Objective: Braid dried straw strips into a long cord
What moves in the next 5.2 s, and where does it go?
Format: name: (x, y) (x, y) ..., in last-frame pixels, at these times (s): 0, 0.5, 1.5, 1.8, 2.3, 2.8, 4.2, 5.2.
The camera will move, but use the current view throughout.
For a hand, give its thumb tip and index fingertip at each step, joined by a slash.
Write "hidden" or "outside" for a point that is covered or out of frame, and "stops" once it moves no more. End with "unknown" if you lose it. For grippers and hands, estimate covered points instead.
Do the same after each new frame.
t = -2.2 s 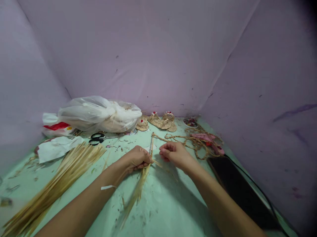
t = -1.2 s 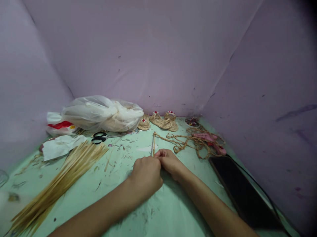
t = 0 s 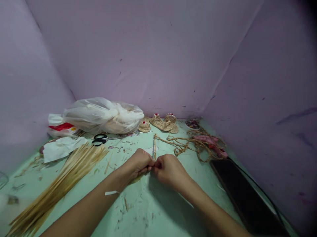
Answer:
right hand: (155, 169)/(156, 174) (158, 159)/(157, 163) (156, 165)/(156, 164) (155, 164)/(155, 165) (158, 167)/(157, 167) (157, 172)/(155, 174) (154, 167)/(157, 171) (152, 167)/(156, 171)

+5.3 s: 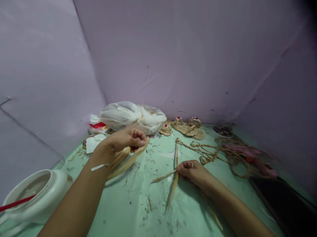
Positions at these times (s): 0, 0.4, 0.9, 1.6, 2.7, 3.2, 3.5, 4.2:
dried straw strip: (129, 163) (152, 182) (150, 185) (151, 185) (150, 188) (151, 188) (150, 190) (148, 196)
left hand: (146, 146)/(144, 147) (171, 173)/(167, 174) (170, 174)/(170, 177) (171, 170)/(172, 174) (172, 172)/(170, 176) (174, 172)/(173, 174) (175, 172)/(172, 175) (173, 168)/(172, 170)

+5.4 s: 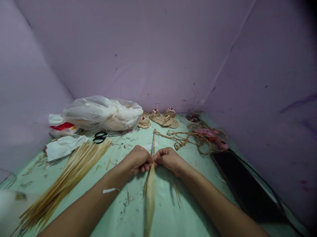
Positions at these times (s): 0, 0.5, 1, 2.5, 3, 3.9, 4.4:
dried straw strip: (151, 197) (170, 200) (184, 195) hidden hidden hidden hidden
left hand: (151, 163)/(153, 165) (153, 162)/(151, 163) (155, 163)/(154, 164) (154, 162)/(151, 164) (153, 162)/(152, 163) (154, 164)/(151, 166) (156, 167)/(153, 169)
right hand: (156, 162)/(154, 163) (156, 161)/(155, 161) (156, 160)/(156, 163) (159, 166)/(160, 169) (159, 167)/(158, 171) (167, 184)/(170, 193) (167, 191)/(170, 200)

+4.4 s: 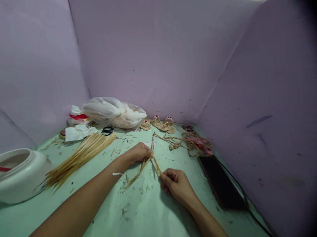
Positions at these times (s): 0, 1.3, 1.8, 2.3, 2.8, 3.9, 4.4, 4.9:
left hand: (153, 158)/(150, 159) (148, 156)/(149, 157) (146, 158)/(146, 158) (157, 169)/(158, 167) (153, 155)/(152, 158) (151, 157)/(148, 157) (147, 159)/(146, 160) unknown
right hand: (160, 176)/(161, 184) (150, 153)/(148, 154) (150, 156)/(151, 159) (153, 156)/(152, 156) (151, 156)/(152, 158) (154, 153)/(155, 158) (152, 158)/(152, 159) (152, 157)/(152, 158)

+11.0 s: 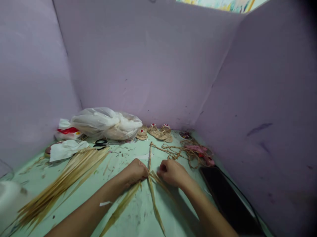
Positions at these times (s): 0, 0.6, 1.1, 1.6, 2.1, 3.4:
dried straw strip: (171, 196) (175, 200) (176, 199) (177, 202) (171, 212) (118, 206)
right hand: (160, 172)/(162, 173) (160, 177)/(156, 178) (158, 179)/(157, 180) (154, 175)/(152, 178) (151, 173)/(151, 174) (148, 170)/(152, 171)

